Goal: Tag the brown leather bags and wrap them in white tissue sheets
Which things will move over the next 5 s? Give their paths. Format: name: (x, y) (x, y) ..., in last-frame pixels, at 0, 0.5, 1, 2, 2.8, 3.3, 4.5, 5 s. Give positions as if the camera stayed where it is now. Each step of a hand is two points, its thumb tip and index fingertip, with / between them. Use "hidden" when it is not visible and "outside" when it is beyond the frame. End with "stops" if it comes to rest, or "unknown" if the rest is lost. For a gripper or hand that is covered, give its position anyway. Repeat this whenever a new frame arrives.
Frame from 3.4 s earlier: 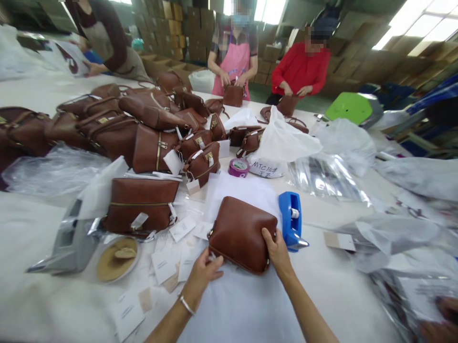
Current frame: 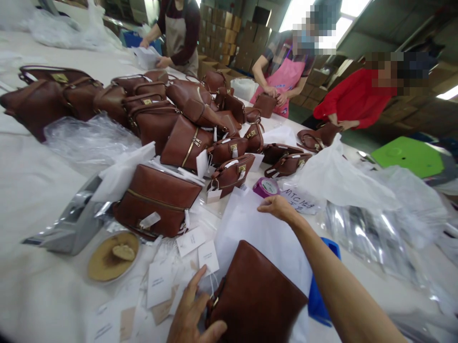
brown leather bag: (256, 295) (250, 301) (247, 305) (251, 306) (262, 312) (251, 321) (251, 321) (255, 333)
white tissue sheet: (258, 250) (258, 251) (260, 273) (261, 268) (259, 241) (282, 277) (268, 333) outside
left hand: (215, 319)/(215, 306) (213, 312)/(207, 305) (222, 257)/(238, 249) (271, 262)/(260, 256) (265, 276)/(259, 273) (241, 247)/(250, 219) (215, 313)/(209, 319) (253, 311)/(259, 306)
right hand: (260, 209)/(263, 211) (256, 219)/(261, 224) (238, 283)/(238, 287) (264, 214)/(264, 218) (261, 198)/(260, 201) (277, 311)/(266, 301) outside outside/(233, 307)

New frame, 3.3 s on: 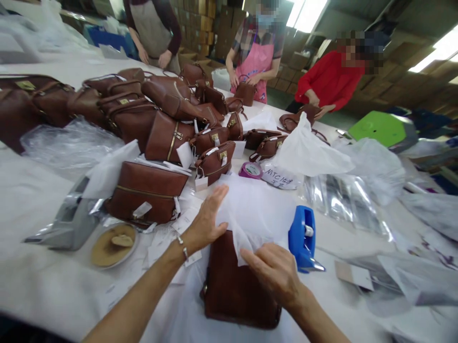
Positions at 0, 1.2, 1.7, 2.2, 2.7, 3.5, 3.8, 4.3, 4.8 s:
brown leather bag: (240, 278) (240, 278) (244, 287) (242, 275) (245, 274) (247, 271) (251, 266) (253, 264) (255, 263)
white tissue sheet: (254, 233) (248, 277) (254, 291) (256, 286) (250, 286) (248, 287) (253, 286) (249, 272) (253, 275)
left hand: (224, 220)/(228, 194) (207, 274)/(203, 280) (234, 263)/(240, 261) (260, 293)/(263, 260) outside/(265, 307) (241, 319)/(269, 304) (241, 312)/(270, 293) (241, 309)/(270, 288) (245, 306)/(272, 285)
right hand: (253, 260)/(243, 254) (294, 283)/(291, 286) (223, 298)/(221, 267) (235, 324)/(232, 299) outside outside outside/(253, 339) (255, 311)/(250, 297) (250, 309)/(250, 305)

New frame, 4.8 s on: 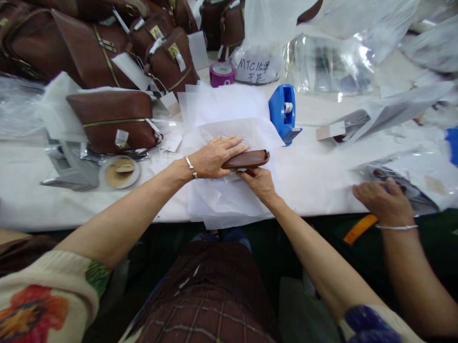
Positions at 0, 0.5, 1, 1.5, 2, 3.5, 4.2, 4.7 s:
brown leather bag: (240, 150) (239, 155) (241, 150) (238, 153) (238, 154) (230, 160) (233, 157) (233, 155)
white tissue sheet: (235, 151) (236, 154) (236, 152) (235, 153) (235, 155) (233, 161) (234, 158) (232, 156)
left hand: (230, 168)/(247, 147) (231, 177)/(248, 156) (232, 171)/(248, 149) (229, 175)/(247, 154) (230, 175)/(247, 154) (226, 176)/(245, 165) (222, 175)/(244, 162) (223, 175)/(244, 161)
right hand: (238, 173)/(240, 173) (242, 178)/(243, 173) (244, 175)/(250, 167) (246, 175)/(248, 170) (239, 180)/(235, 181) (236, 209)/(232, 205) (236, 189)/(234, 184) (235, 182)/(234, 181)

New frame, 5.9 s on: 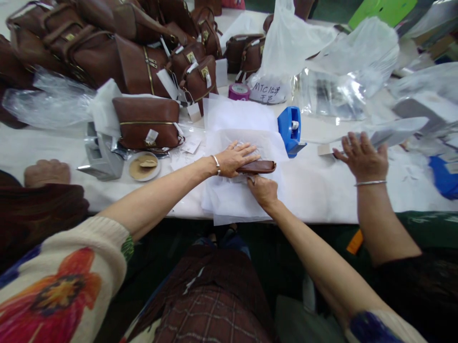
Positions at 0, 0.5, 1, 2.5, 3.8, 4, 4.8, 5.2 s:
left hand: (237, 172)/(259, 157) (239, 169)/(262, 152) (239, 171)/(260, 153) (240, 180)/(250, 169) (214, 179)/(215, 180) (211, 176)/(210, 179) (296, 162)/(297, 147) (250, 144)/(247, 131)
right hand: (248, 179)/(252, 175) (246, 178)/(252, 177) (250, 187)/(255, 188) (241, 204)/(239, 197) (244, 177)/(240, 177) (244, 175)/(240, 174) unknown

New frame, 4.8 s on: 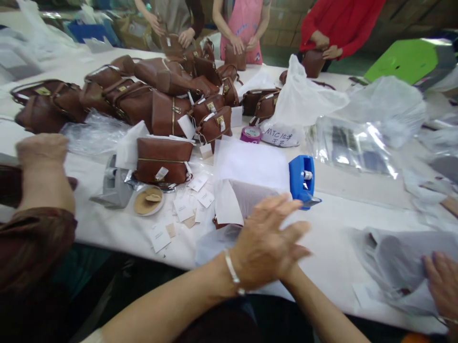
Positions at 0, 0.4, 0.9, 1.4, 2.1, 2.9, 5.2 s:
brown leather bag: (248, 207) (250, 207) (247, 208) (248, 213) (247, 212) (248, 211) (247, 217)
white tissue sheet: (249, 208) (251, 207) (248, 209) (249, 213) (249, 212) (250, 212) (247, 218)
left hand: (305, 251)/(307, 229) (256, 196)/(255, 181) (238, 245)/(235, 228) (232, 235)/(231, 235) (233, 231)/(229, 231) (232, 227)/(228, 229) (251, 246)/(252, 229)

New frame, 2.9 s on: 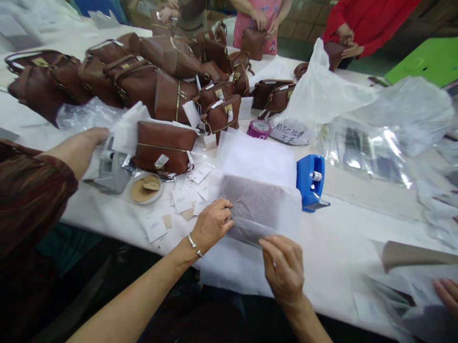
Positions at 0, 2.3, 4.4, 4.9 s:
left hand: (232, 222)/(228, 225) (250, 244)/(253, 227) stops
right hand: (266, 244)/(260, 239) (347, 225)/(332, 225) unknown

